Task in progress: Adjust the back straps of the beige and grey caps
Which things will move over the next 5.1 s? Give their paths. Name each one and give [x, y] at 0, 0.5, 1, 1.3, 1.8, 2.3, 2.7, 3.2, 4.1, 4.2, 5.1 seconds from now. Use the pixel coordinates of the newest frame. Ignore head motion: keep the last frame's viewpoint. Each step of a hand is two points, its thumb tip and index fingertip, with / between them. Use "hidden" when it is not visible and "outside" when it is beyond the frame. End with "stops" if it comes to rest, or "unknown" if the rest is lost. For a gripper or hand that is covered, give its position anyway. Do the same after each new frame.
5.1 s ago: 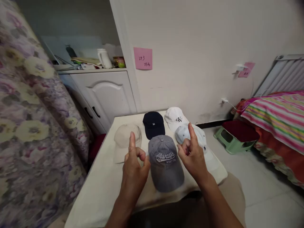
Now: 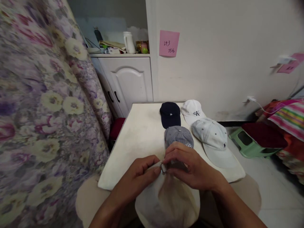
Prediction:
beige baseball cap: [167, 201] [167, 204] [168, 203] [167, 201] [164, 197] [164, 194] [163, 195] [164, 193] [164, 195] [164, 196] [165, 202]
left hand: [164, 168]/[162, 177] [163, 167]/[164, 178] [165, 167]/[165, 179] [162, 163]/[161, 175] [156, 157]/[158, 166] [155, 155]/[154, 165] [154, 155]/[153, 166] [155, 153]/[155, 164] [161, 163]/[162, 165] [161, 163]/[162, 165] [161, 168]/[159, 171]
right hand: [169, 172]/[164, 166] [169, 174]/[167, 169] [168, 172]/[171, 172] [166, 168]/[168, 167] [166, 164]/[159, 161] [165, 157]/[160, 158] [165, 162]/[157, 158] [166, 155]/[161, 156] [170, 158]/[168, 158] [170, 159]/[167, 159] [167, 163]/[166, 161]

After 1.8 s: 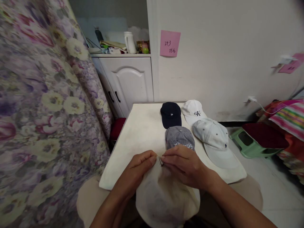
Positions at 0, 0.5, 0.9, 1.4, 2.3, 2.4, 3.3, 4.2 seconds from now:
beige baseball cap: [166, 198] [166, 195] [165, 195] [166, 193] [166, 196] [166, 196] [167, 203] [163, 203]
left hand: [158, 158]/[159, 166] [156, 155]/[155, 166] [156, 155]/[154, 166] [157, 153]/[156, 164] [163, 164]/[163, 165] [162, 164]/[163, 165] [163, 168]/[161, 171] [156, 167]/[153, 170]
right hand: [168, 164]/[160, 161] [167, 157]/[161, 158] [167, 162]/[158, 158] [168, 155]/[163, 156] [171, 158]/[170, 159] [172, 159]/[169, 159] [168, 164]/[168, 161] [164, 164]/[163, 163]

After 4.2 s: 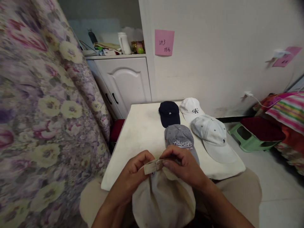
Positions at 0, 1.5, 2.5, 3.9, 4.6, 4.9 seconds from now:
beige baseball cap: [163, 199] [165, 199] [162, 197] [146, 173] [143, 171] [141, 169]
left hand: [156, 166]/[153, 169] [156, 168]/[152, 171] [151, 169]/[149, 171] [126, 147]/[130, 146] [121, 187]/[124, 181] unknown
right hand: [163, 162]/[162, 162] [165, 161]/[163, 160] [176, 146]/[173, 149] [166, 156]/[162, 150] [158, 139]/[156, 138] [157, 138]/[155, 138]

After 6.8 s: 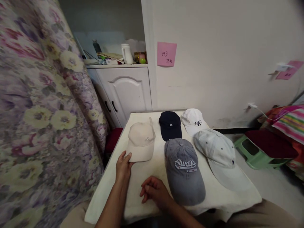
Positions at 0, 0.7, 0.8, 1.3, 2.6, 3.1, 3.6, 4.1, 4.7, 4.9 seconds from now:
grey "Always" baseball cap: [184, 169] [184, 169] [184, 169] [184, 169] [191, 183] [203, 183] [212, 196] [224, 227] outside [221, 227]
left hand: [131, 153]/[127, 149] [130, 158]/[126, 153] [131, 158]/[126, 154] [131, 166]/[127, 165] [177, 170]/[176, 165] [173, 167]/[172, 163] [199, 187]/[195, 185] [208, 188]/[206, 194] [208, 186]/[203, 195] [208, 190]/[202, 189]
right hand: [144, 187]/[143, 187] [151, 218]/[151, 214] [167, 212]/[165, 209] [206, 170]/[205, 171] [203, 164]/[197, 163] [216, 152]/[210, 150] [220, 158]/[212, 159] [214, 192]/[212, 186] [204, 192]/[201, 182] [205, 189]/[203, 181]

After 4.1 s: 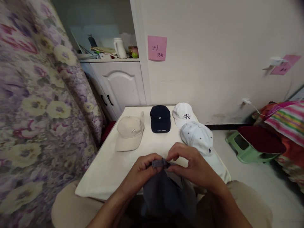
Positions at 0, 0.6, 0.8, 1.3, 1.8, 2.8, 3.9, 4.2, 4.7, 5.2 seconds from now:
grey "Always" baseball cap: [169, 193] [167, 195] [168, 195] [166, 196] [165, 196] [162, 195] [160, 191] stops
left hand: [165, 166]/[164, 171] [165, 165]/[162, 172] [164, 167]/[163, 168] [160, 162]/[156, 171] [162, 162]/[158, 169] [160, 161]/[156, 166] [157, 156]/[153, 162] [156, 156]/[152, 161] [157, 157]/[152, 160] [156, 161]/[153, 168]
right hand: [168, 169]/[168, 164] [164, 170]/[162, 162] [167, 168]/[165, 162] [167, 169]/[165, 163] [163, 170]/[161, 165] [163, 167]/[158, 161] [162, 160]/[158, 163] [162, 157]/[159, 159] [159, 164]/[157, 159] [158, 167]/[156, 157]

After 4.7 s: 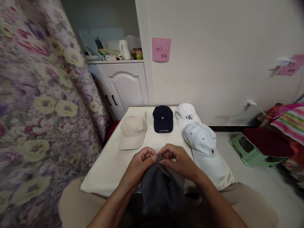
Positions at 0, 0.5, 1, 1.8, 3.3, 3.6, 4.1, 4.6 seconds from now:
grey "Always" baseball cap: [162, 188] [161, 190] [161, 190] [160, 189] [161, 188] [162, 188] [163, 187] [159, 170]
left hand: [159, 156]/[155, 158] [158, 159]/[155, 166] [159, 159]/[156, 162] [158, 160]/[154, 160] [156, 158]/[154, 160] [157, 159]/[154, 161] [152, 157]/[151, 158] [139, 138]/[135, 134]
right hand: [161, 162]/[159, 157] [160, 165]/[158, 155] [159, 164]/[159, 157] [159, 160]/[159, 158] [162, 156]/[160, 156] [159, 160]/[161, 160] [163, 154]/[164, 154] [177, 150]/[164, 149]

